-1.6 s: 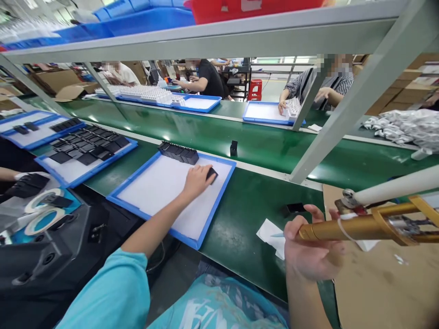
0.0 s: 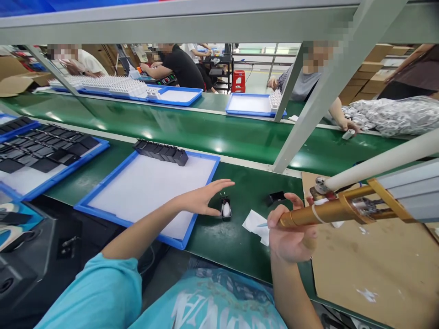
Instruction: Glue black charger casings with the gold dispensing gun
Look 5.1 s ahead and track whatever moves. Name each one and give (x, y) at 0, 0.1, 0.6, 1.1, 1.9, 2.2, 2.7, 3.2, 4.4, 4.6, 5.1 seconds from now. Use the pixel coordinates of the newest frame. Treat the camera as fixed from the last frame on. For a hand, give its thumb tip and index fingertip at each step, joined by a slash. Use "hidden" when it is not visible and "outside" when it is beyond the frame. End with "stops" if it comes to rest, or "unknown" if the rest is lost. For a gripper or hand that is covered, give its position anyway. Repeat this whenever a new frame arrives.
gold dispensing gun: (336, 210) (335, 211) (333, 212) (332, 208) (315, 203) (313, 202) (303, 204) (313, 200) (327, 207) stops
black charger casing: (226, 208) (226, 210) (233, 212) (230, 213) (229, 226) (228, 223) (234, 224) (223, 213) (227, 219) stops
left hand: (218, 213)/(234, 186) (225, 218)/(224, 182) (237, 219)/(234, 190) (236, 219)/(235, 203) (236, 231)/(233, 219) (236, 230)/(232, 217) (243, 228)/(240, 214) (230, 220)/(226, 210) (229, 221)/(230, 210) (230, 221)/(231, 204) (226, 217)/(226, 201)
right hand: (313, 226)/(308, 200) (312, 226)/(308, 200) (313, 227)/(306, 201) (308, 223)/(304, 197) (288, 217)/(276, 199) (289, 218)/(283, 186) (278, 219)/(267, 198) (299, 218)/(288, 188) (310, 222)/(300, 198) (311, 222)/(302, 197) (311, 220)/(304, 197)

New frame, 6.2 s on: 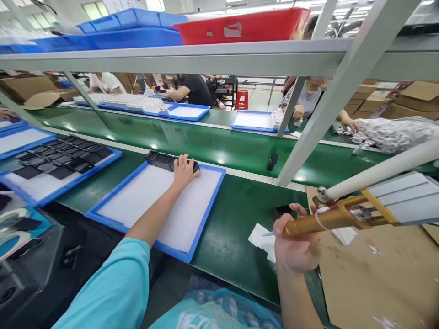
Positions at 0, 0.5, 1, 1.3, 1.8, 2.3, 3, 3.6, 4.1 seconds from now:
gold dispensing gun: (336, 218) (327, 222) (317, 224) (315, 221) (319, 219) (336, 220) (323, 232) (327, 233) (321, 233)
black charger casing: (272, 162) (272, 162) (264, 150) (248, 194) (235, 245) (228, 252) (228, 251) (231, 254) (239, 252)
left hand: (199, 169)/(195, 161) (242, 170)/(246, 150) (254, 166)/(253, 154) (229, 204)/(234, 187) (234, 238)/(225, 219) (236, 255)/(232, 229) (238, 254)/(234, 236) (239, 259)/(237, 242) (247, 257)/(244, 239)
right hand: (319, 233)/(312, 207) (318, 238)/(306, 214) (317, 239)/(297, 221) (313, 236)/(298, 220) (313, 234)/(301, 215) (318, 235)/(312, 211) (303, 250)/(289, 213) (306, 250)/(290, 218) (303, 252)/(289, 214)

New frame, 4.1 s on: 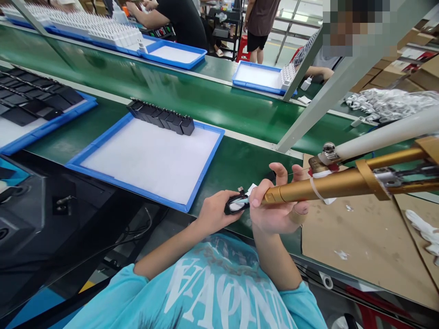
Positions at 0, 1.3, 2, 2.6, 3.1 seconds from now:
gold dispensing gun: (334, 186) (344, 179) (344, 182) (342, 180) (339, 182)
black charger casing: (237, 204) (234, 196) (232, 193) (230, 195) (217, 177)
left hand: (241, 210)/(239, 196) (240, 199)/(243, 192) (240, 202)/(245, 186) (229, 187)/(233, 178) (215, 170)/(214, 154)
right hand: (308, 203)/(299, 168) (317, 196)/(314, 179) (318, 195)/(311, 176) (320, 196)/(316, 174) (320, 197)/(318, 173)

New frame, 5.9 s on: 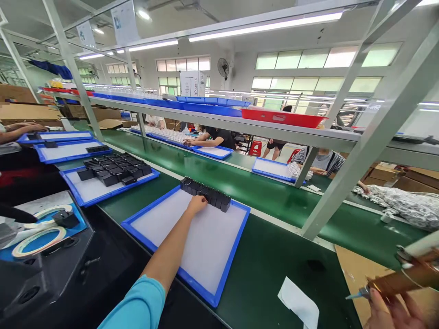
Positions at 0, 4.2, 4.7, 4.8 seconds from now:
gold dispensing gun: (405, 280) (405, 235) stops
left hand: (209, 201)/(207, 198) (296, 233)/(298, 232) unknown

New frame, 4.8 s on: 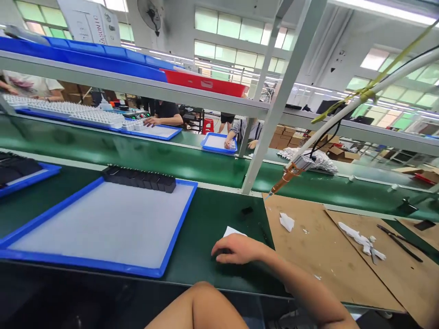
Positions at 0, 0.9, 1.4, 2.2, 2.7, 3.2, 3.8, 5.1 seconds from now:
black charger casing: (240, 170) (240, 170) (240, 170) (240, 170) (217, 174) (197, 177) (209, 211) (215, 215)
black tweezers: (265, 236) (265, 236) (265, 236) (265, 236) hidden hidden hidden (247, 253)
right hand: (218, 259)/(212, 255) (230, 215)/(227, 210) (226, 225)/(222, 219) (223, 221)/(221, 216) (199, 174)/(201, 168) (205, 191)/(203, 177) (251, 226)/(249, 216) (231, 257)/(228, 249)

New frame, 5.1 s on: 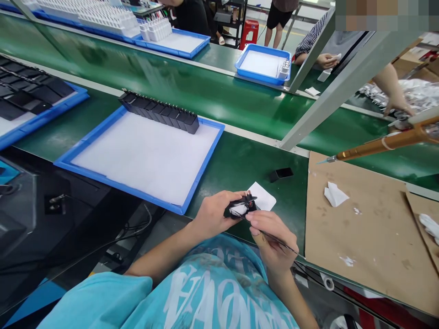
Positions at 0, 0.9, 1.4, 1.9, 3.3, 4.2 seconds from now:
black charger casing: (240, 207) (240, 208) (225, 187) (221, 186) (197, 181) (218, 182)
white tissue: (262, 196) (262, 196) (259, 196) (282, 186) (248, 213) (286, 210)
black tweezers: (276, 239) (283, 244) hidden hidden (257, 204) (305, 213)
left hand: (245, 215)/(245, 197) (244, 217)/(241, 199) (228, 193)/(222, 183) (226, 190)/(217, 179) (193, 166)/(209, 169) (212, 170)/(228, 172)
right hand: (252, 227)/(251, 224) (260, 233)/(256, 232) (268, 206)/(264, 197) (282, 198)/(277, 187) (264, 209)/(258, 201) (348, 159)/(386, 139)

